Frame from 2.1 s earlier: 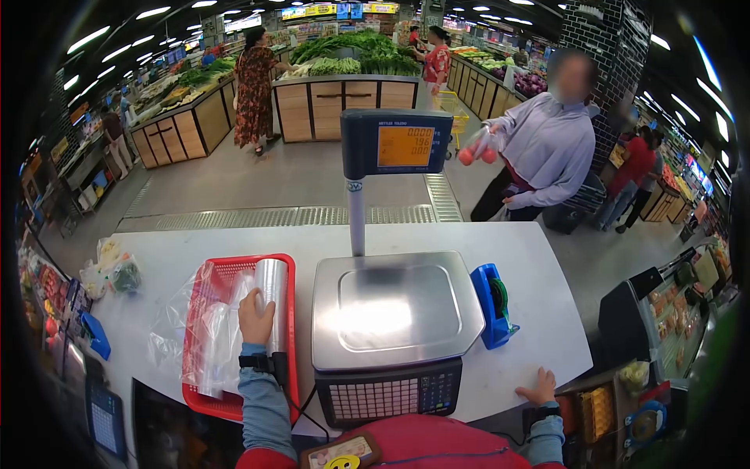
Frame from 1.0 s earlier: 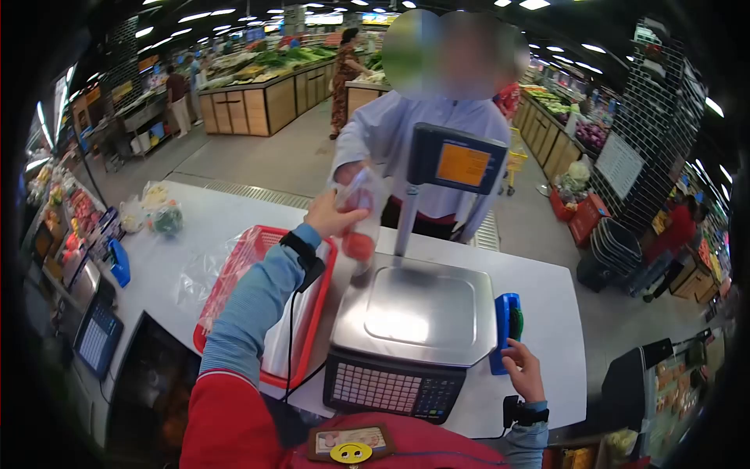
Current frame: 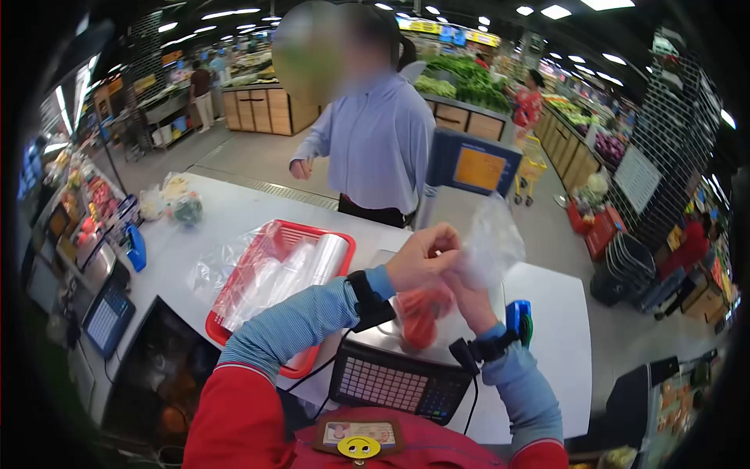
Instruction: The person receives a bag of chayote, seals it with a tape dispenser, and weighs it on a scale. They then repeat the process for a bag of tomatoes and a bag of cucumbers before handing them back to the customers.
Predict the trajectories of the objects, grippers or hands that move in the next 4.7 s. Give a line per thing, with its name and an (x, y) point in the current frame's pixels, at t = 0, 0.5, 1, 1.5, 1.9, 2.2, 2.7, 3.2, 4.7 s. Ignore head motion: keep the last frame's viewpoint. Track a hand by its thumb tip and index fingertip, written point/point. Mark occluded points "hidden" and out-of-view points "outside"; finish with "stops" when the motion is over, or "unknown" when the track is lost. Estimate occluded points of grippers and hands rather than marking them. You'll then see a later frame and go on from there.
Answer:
clear bag of tomatoes: (431, 299) (454, 299) (488, 346) (461, 323) (439, 313) (426, 305) (426, 316) (423, 302) (418, 305)
short green tape strip: hidden hidden hidden hidden hidden hidden (529, 365) hidden (436, 285)
left hand: (459, 256)/(459, 242) (467, 298)/(464, 305) (494, 266)/(466, 312) (493, 249)/(484, 269) (480, 274)/(481, 272) (462, 251)/(460, 264) (454, 300)/(464, 282) (444, 270)/(442, 270) (445, 270)/(445, 272)
right hand: (447, 272)/(447, 267) (493, 275)/(497, 240) (454, 343)/(413, 355) (491, 350)/(472, 331) (468, 382)/(457, 367) (549, 355)/(550, 350) (532, 376)/(532, 378) (548, 369)/(547, 370) (440, 289)/(438, 274)

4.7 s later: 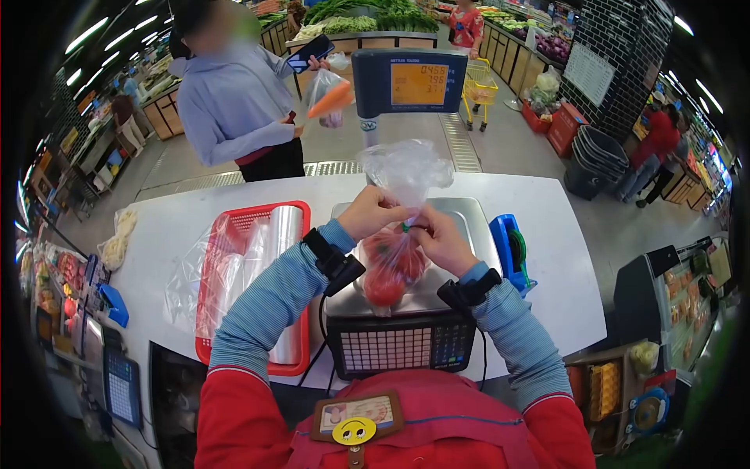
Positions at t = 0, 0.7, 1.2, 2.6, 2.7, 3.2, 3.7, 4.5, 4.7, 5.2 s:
clear bag of tomatoes: (394, 256) (392, 256) (392, 256) (392, 256) (392, 256) (393, 262) (383, 250) (277, 199) (286, 177) (524, 85)
white price label: hidden hidden hidden hidden hidden (438, 257) (400, 247) hidden hidden hidden
left hand: (411, 209)/(412, 210) (363, 243)/(368, 235) (284, 325)/(279, 312) (289, 324)/(291, 316) (291, 313)/(294, 303) (392, 239)/(391, 240) (378, 209)/(378, 219) (254, 175)/(252, 169) (246, 177)/(248, 167) (347, 235)/(354, 221)
right hand: (411, 231)/(405, 215) (452, 356)/(467, 326) (442, 356)/(473, 324) (486, 302)/(493, 286) (488, 299)/(489, 292) (451, 255)/(445, 256) (462, 291)/(466, 264) (544, 338)/(555, 330) stops

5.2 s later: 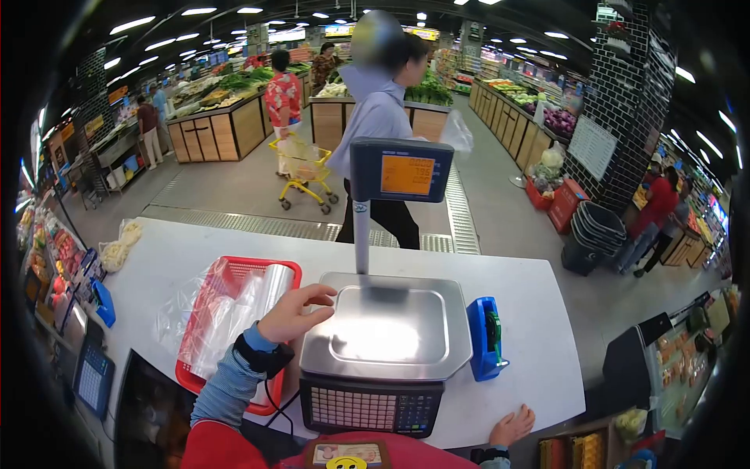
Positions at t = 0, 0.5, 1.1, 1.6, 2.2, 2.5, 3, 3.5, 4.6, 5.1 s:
left hand: (326, 303)/(334, 292) (289, 269)/(298, 263) (306, 298)/(310, 294) (298, 293)/(302, 291) (297, 291)/(301, 289) (300, 296)/(305, 291) (298, 294)/(303, 289) (292, 292)/(294, 284) (296, 294)/(299, 290) (296, 294)/(300, 290)

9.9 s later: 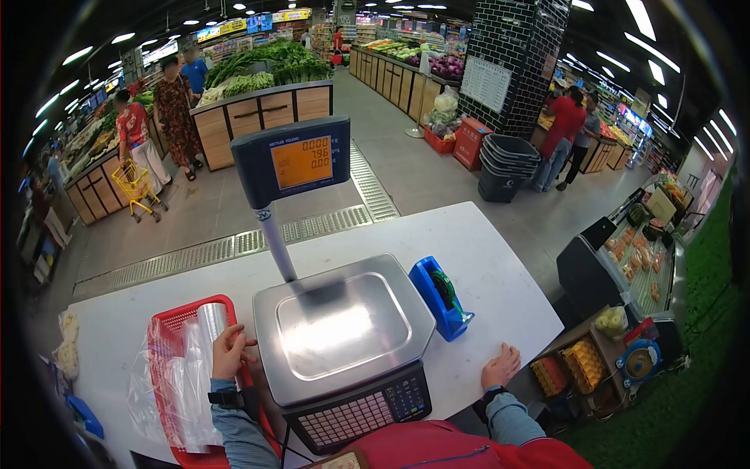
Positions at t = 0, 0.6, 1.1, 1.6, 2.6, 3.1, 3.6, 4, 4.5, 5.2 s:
left hand: (240, 332)/(242, 324) (240, 332)/(242, 324) (241, 332)/(242, 324) (236, 334)/(239, 322) (235, 332)/(237, 322) (235, 331)/(237, 322) (235, 332)/(237, 322) (235, 332)/(238, 323) (236, 334)/(237, 323) (179, 325)/(179, 315)

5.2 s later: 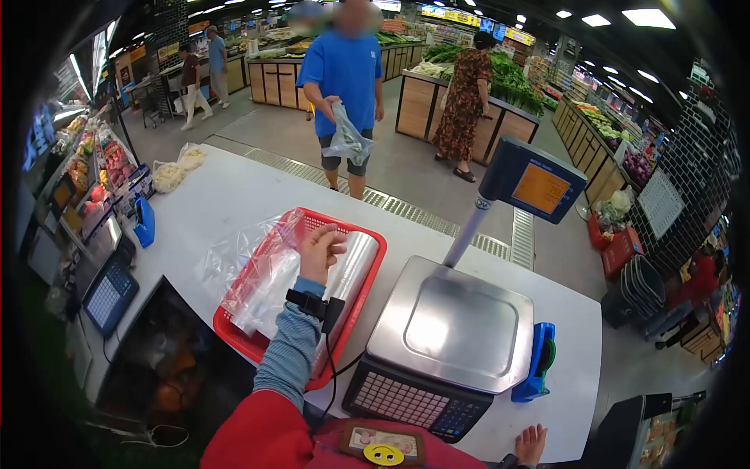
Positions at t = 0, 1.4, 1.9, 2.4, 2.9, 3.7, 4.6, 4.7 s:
clear bag of cucumbers: (347, 140) (500, 363) (502, 443) (550, 412) (540, 441) (539, 411) (474, 314) (473, 313)
long green tape strip: hidden hidden (531, 378) (552, 412) (528, 423) (536, 406) (477, 307) (476, 309)
left hand: (335, 232)/(339, 224) (452, 417)/(472, 397) (500, 448)/(493, 449) (539, 422)/(536, 421) (524, 456)/(526, 452) (538, 430)/(539, 424) (459, 346)/(475, 296) (458, 348)/(474, 298)
right hand: (550, 427)/(540, 422) (563, 380)/(554, 377) (548, 379)/(540, 382) (567, 452)/(563, 453) (537, 404)/(552, 382) (553, 429)/(549, 435) (470, 429)/(487, 411) (460, 427)/(477, 410)

